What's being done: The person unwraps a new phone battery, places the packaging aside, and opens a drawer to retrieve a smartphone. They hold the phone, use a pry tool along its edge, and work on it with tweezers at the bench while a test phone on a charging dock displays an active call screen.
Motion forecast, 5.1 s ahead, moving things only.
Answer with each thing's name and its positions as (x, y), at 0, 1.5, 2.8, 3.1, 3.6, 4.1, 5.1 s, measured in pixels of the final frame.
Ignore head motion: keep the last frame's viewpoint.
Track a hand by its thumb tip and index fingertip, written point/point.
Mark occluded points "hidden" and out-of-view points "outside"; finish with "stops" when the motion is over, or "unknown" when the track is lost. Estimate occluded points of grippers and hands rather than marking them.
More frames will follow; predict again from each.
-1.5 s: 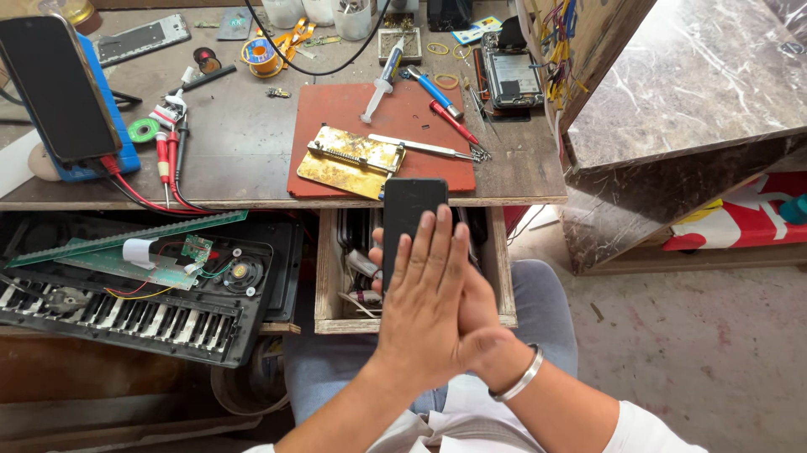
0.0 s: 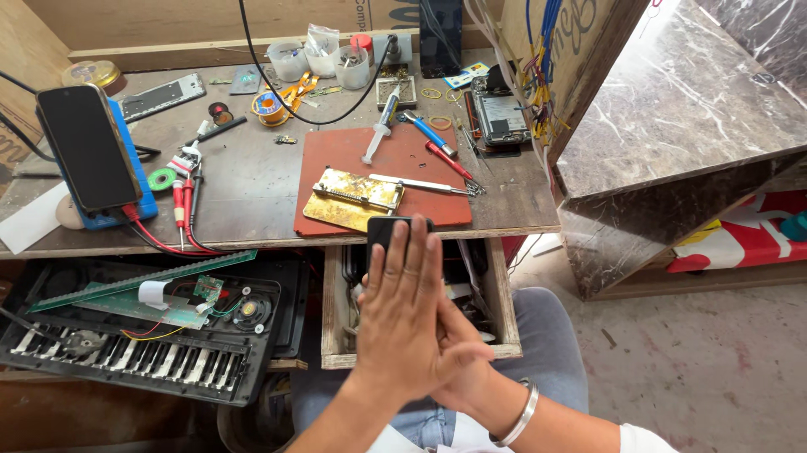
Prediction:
black smartphone: (393, 234) (421, 299) (345, 287) (281, 240) (329, 227) (338, 230) (427, 246)
wooden drawer: (429, 305) (429, 305) (429, 305) (429, 305) (425, 295) (448, 259) hidden
left hand: (489, 355)/(425, 235) (400, 282)/(378, 246) (380, 311)/(379, 273) (325, 265)/(321, 224) (360, 251)/(373, 236) (364, 251)/(382, 243) (405, 275)/(396, 266)
right hand: (440, 290)/(395, 260) (456, 295)/(405, 297) (440, 347)/(408, 337) (451, 390)/(444, 399) (449, 368)/(444, 346) (420, 267)/(413, 239) (446, 269)/(433, 252)

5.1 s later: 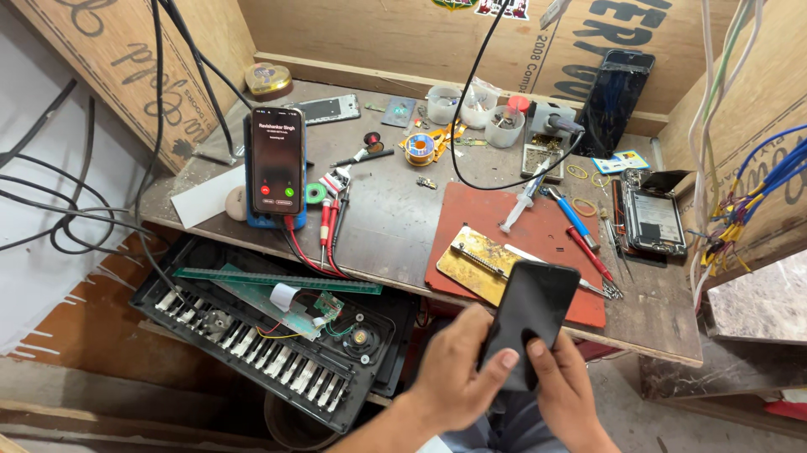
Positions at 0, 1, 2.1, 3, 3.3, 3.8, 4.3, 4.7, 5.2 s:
black smartphone: (530, 321) (572, 274) (570, 281) (490, 235) (484, 232) stops
pink charging cable with blue plug: hidden hidden hidden (679, 322) (665, 333) (668, 341) (678, 349) (647, 394) (659, 414)
left hand: (514, 353)/(500, 337) (303, 195)/(253, 164) (421, 259)/(398, 223) (489, 264)/(488, 243) (485, 263)/(482, 244) (483, 263)/(481, 241) (487, 262)/(483, 240) (487, 260)/(484, 238) (489, 257)/(481, 227)
right hand: (536, 345)/(524, 321) (582, 288)/(573, 270) (584, 296)/(576, 275) (718, 378)/(737, 376) (664, 368)/(669, 356) (667, 360)/(669, 358) (671, 366)/(684, 370) (628, 402)/(638, 410) outside

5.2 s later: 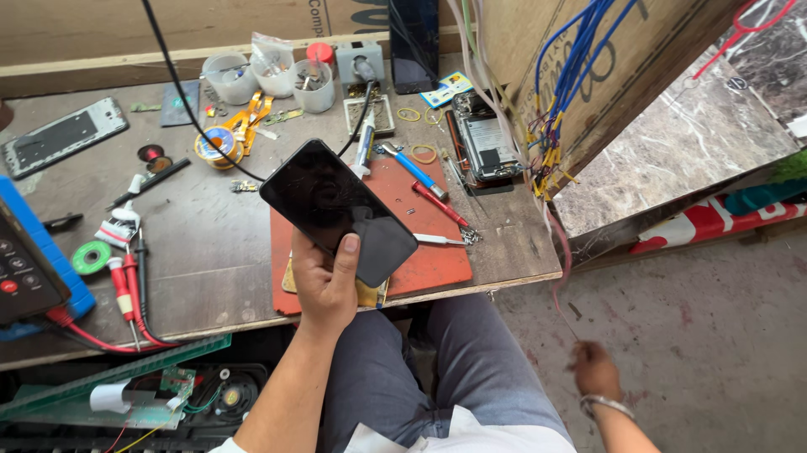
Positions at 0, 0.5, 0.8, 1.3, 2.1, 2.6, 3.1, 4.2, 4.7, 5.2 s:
black smartphone: (338, 211) (323, 208) (335, 243) (343, 263) (322, 266) (404, 296) (482, 211) (465, 213) (428, 227) (355, 250)
pink charging cable with blue plug: (560, 296) (643, 298) (501, 293) (541, 311) (543, 315) (555, 325) (514, 342) (506, 343) (551, 297) (518, 280)
gold circuit board holder: (322, 282) (322, 282) (322, 282) (322, 282) (322, 282) (322, 282) (332, 268) (337, 213) (330, 214) (330, 214)
left hand: (353, 241)/(334, 210) (336, 227)/(306, 195) (335, 252)/(324, 224) (343, 264)/(348, 249) (366, 289)/(312, 257) (423, 332)/(403, 289) (390, 300)/(384, 278) (396, 235)/(391, 221) (353, 258)/(348, 238) (310, 250)/(295, 212)
right hand: (573, 337)/(575, 331) (741, 246)/(763, 208) (515, 311)/(496, 279) (421, 312)/(412, 280) (424, 315)/(416, 294) (433, 378)/(437, 261) (487, 283)/(483, 189) (468, 281)/(472, 187) (425, 293)/(441, 190) (389, 294)/(346, 208)

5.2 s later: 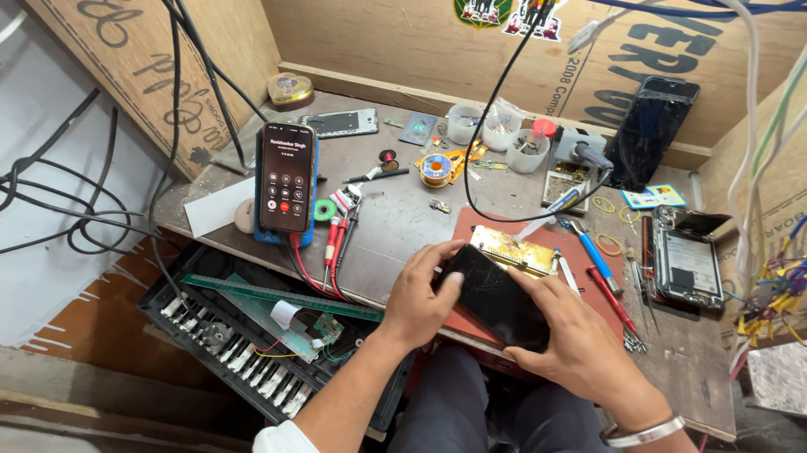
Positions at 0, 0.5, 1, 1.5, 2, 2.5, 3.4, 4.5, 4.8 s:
black smartphone: (497, 298) (505, 289) (501, 299) (493, 300) (489, 291) (481, 290) (486, 297) stops
pink charging cable with blue plug: (664, 417) (630, 383) (602, 353) outside (705, 448) (618, 381) (619, 389) (622, 400) (622, 401)
left hand: (457, 279)/(460, 242) (470, 293)/(456, 241) (467, 298)/(461, 260) (464, 301)/(453, 261) (467, 298)/(457, 259) (468, 300)/(458, 263) (464, 289)/(468, 277) stops
right hand: (509, 354)/(508, 259) (536, 320)/(539, 254) (559, 331)/(579, 288) (694, 363)/(690, 342) (509, 300)/(513, 276) (488, 297)/(495, 281) (480, 303)/(485, 281) (476, 303)/(484, 288) (476, 305)/(489, 273)

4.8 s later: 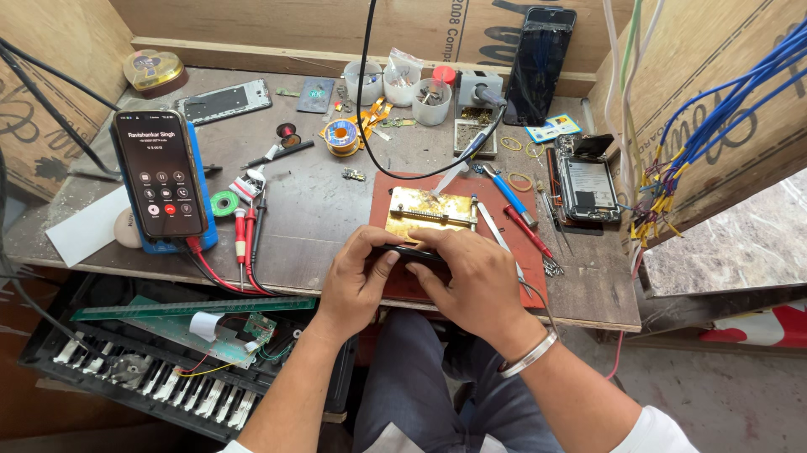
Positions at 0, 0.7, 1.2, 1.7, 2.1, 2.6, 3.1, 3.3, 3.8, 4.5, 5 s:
pink charging cable with blue plug: (551, 321) (573, 370) (570, 368) (569, 364) (569, 364) (571, 367) (572, 366) (570, 362) (577, 370) stops
silver tweezers: (494, 229) (494, 229) (494, 229) (494, 229) (494, 229) (494, 229) (502, 237) (501, 238) (552, 229) (505, 237) (579, 233)
right hand: (410, 267)/(415, 233) (572, 262)/(578, 250) (575, 233)/(574, 221) (549, 235)/(561, 220) (552, 219)/(567, 204) (544, 216)/(549, 208) (510, 269)/(516, 254) (510, 274)/(512, 254) (568, 246)/(557, 224) (514, 253)/(514, 242) (591, 269)/(575, 232)

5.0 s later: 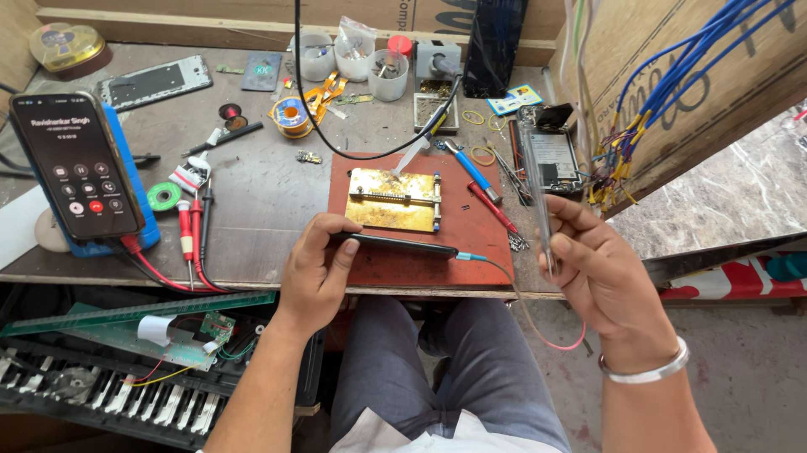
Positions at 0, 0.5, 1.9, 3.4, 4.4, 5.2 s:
black smartphone: (396, 244) (433, 251) (424, 246) (393, 246) (397, 245) (409, 247)
pink charging cable with blue plug: (542, 338) hidden (601, 336) (570, 343) (569, 344) (580, 349)
silver tweezers: (540, 208) (572, 236) (508, 272) (443, 300) (448, 302) (461, 311)
left hand: (353, 238)/(352, 229) (392, 245)/(389, 234) (392, 244)/(388, 227) (373, 241)/(371, 226) (375, 241)/(373, 227) (397, 243)/(394, 236)
right hand: (555, 241)/(540, 205) (518, 247)/(515, 234) (462, 254)/(466, 247) (438, 268)/(430, 254) (431, 261)/(437, 254) (441, 266)/(452, 259)

